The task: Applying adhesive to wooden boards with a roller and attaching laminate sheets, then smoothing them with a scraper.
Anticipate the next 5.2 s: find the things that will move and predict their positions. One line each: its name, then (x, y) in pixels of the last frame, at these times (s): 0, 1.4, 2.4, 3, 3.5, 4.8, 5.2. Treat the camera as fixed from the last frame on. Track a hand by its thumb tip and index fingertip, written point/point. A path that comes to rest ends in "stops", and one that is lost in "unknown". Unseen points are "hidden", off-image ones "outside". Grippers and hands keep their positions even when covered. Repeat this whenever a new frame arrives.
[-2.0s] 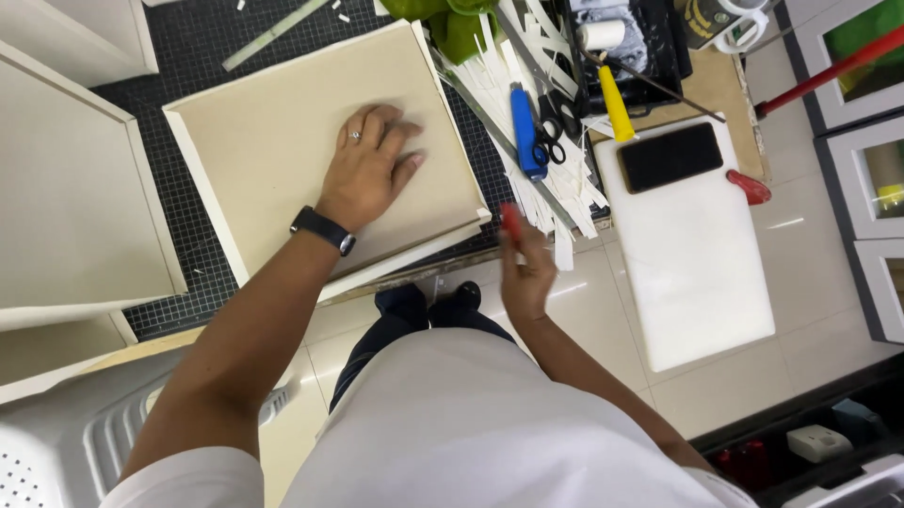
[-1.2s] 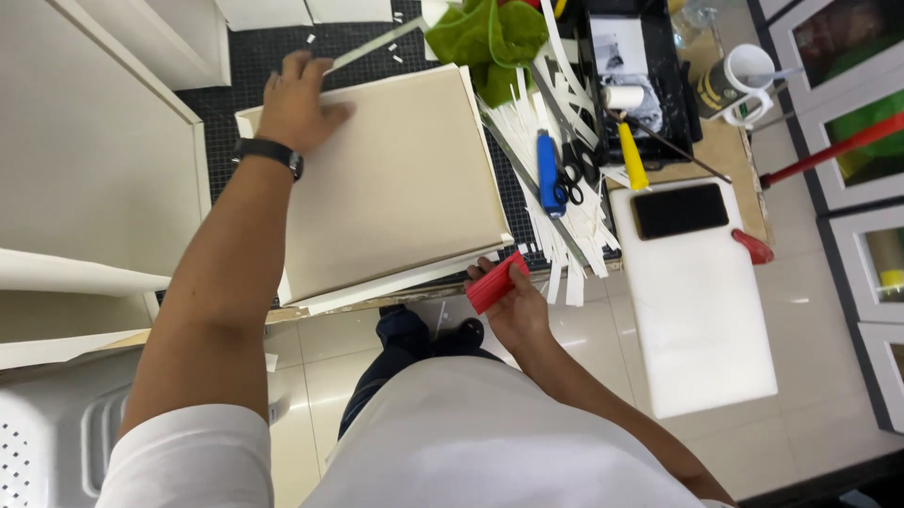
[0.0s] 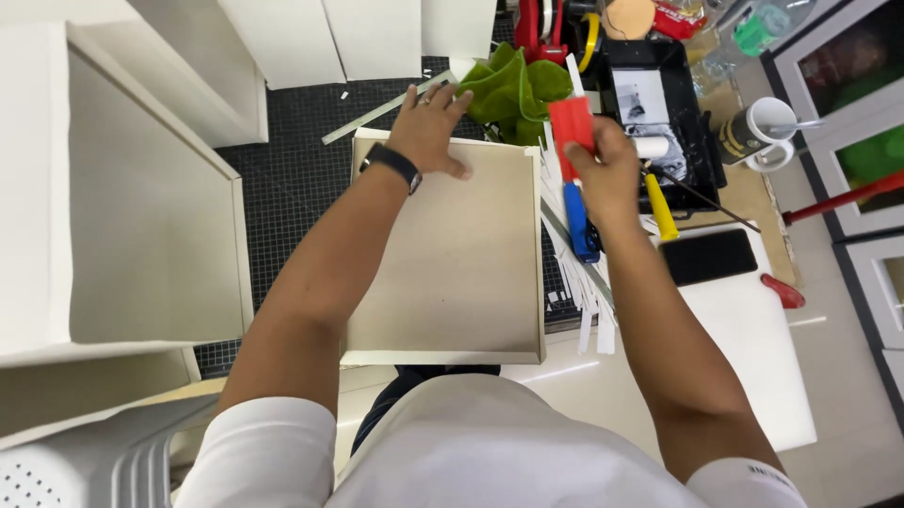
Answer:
red plastic scraper: (572, 135) (478, 153) (441, 168) (404, 147) (381, 164) (488, 128) (513, 192)
beige board with white edges: (445, 247) (442, 251) (445, 251) (442, 251) (444, 248) (419, 222) (391, 236)
left hand: (467, 176)/(470, 96) (448, 183)/(427, 144) (440, 213)/(428, 178) (447, 255)/(438, 215) (448, 253)/(437, 219) (318, 298)/(333, 238) (426, 214)/(419, 175)
right hand: (566, 148)/(578, 121) (500, 159)/(480, 145) (465, 179)/(444, 164) (428, 161)/(410, 141) (406, 173)/(386, 162) (502, 144)/(492, 128) (524, 192)/(504, 174)

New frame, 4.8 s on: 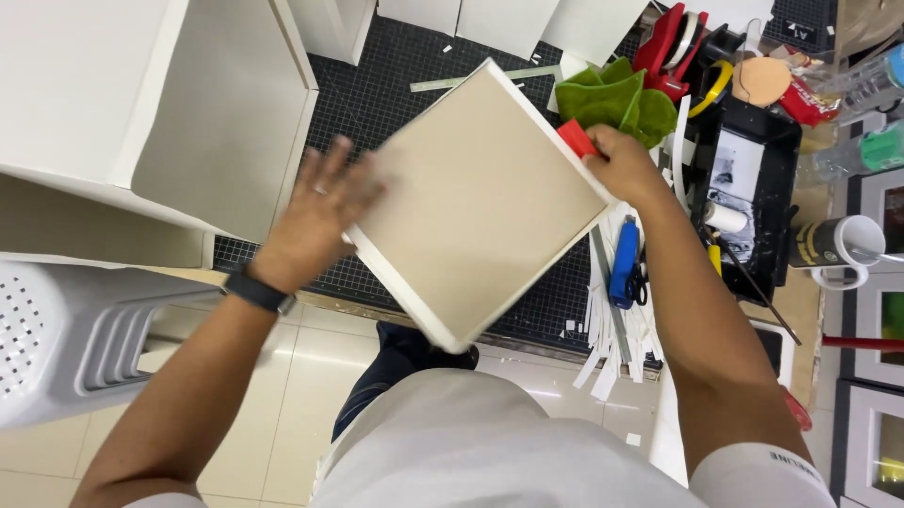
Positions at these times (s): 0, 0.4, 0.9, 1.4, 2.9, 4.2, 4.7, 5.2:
red plastic scraper: (576, 138) (579, 212) (534, 96) (533, 97) (576, 256) (558, 77) (542, 83) (472, 109)
beige board with white edges: (473, 205) (442, 207) (442, 207) (441, 211) (442, 202) (441, 210) (440, 210) (447, 201)
left hand: (349, 240)/(388, 188) (484, 199)/(493, 159) (494, 180)/(489, 136) (494, 181)/(488, 136) (496, 182)/(491, 140) (492, 186)/(489, 153) (455, 324)/(481, 281) (439, 292)/(444, 289)
right hand: (584, 160)/(580, 140) (590, 216)/(578, 191) (550, 102)/(536, 79) (551, 99)/(537, 86) (595, 258)/(577, 250) (562, 90)/(562, 74) (540, 85)/(548, 74) (463, 140)/(487, 109)

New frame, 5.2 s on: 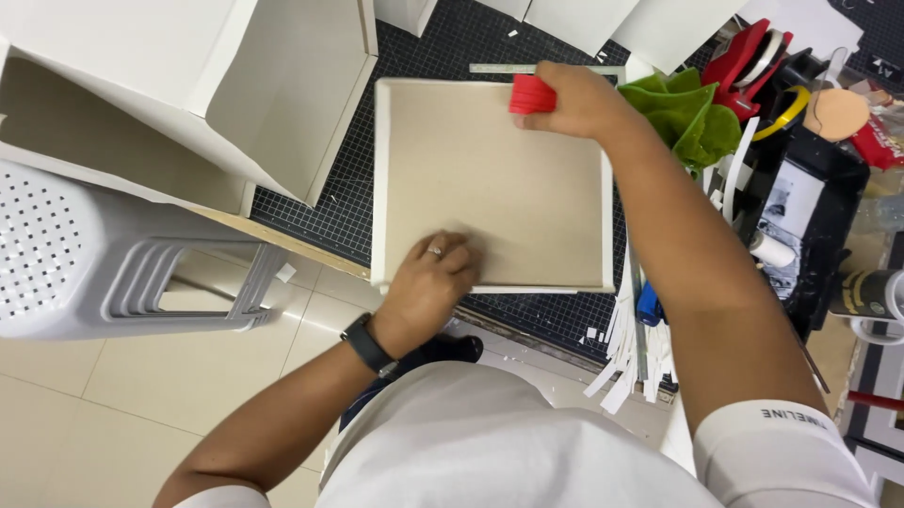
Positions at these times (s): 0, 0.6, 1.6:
red plastic scraper: (533, 96) (673, 234) (650, 99)
beige board with white edges: (493, 185) (532, 189) (523, 193)
left hand: (471, 275)/(477, 273) (437, 103)/(475, 103) (606, 162)/(604, 112)
right hand: (517, 126)/(548, 99) (648, 236)/(659, 236) (653, 126)/(665, 94)

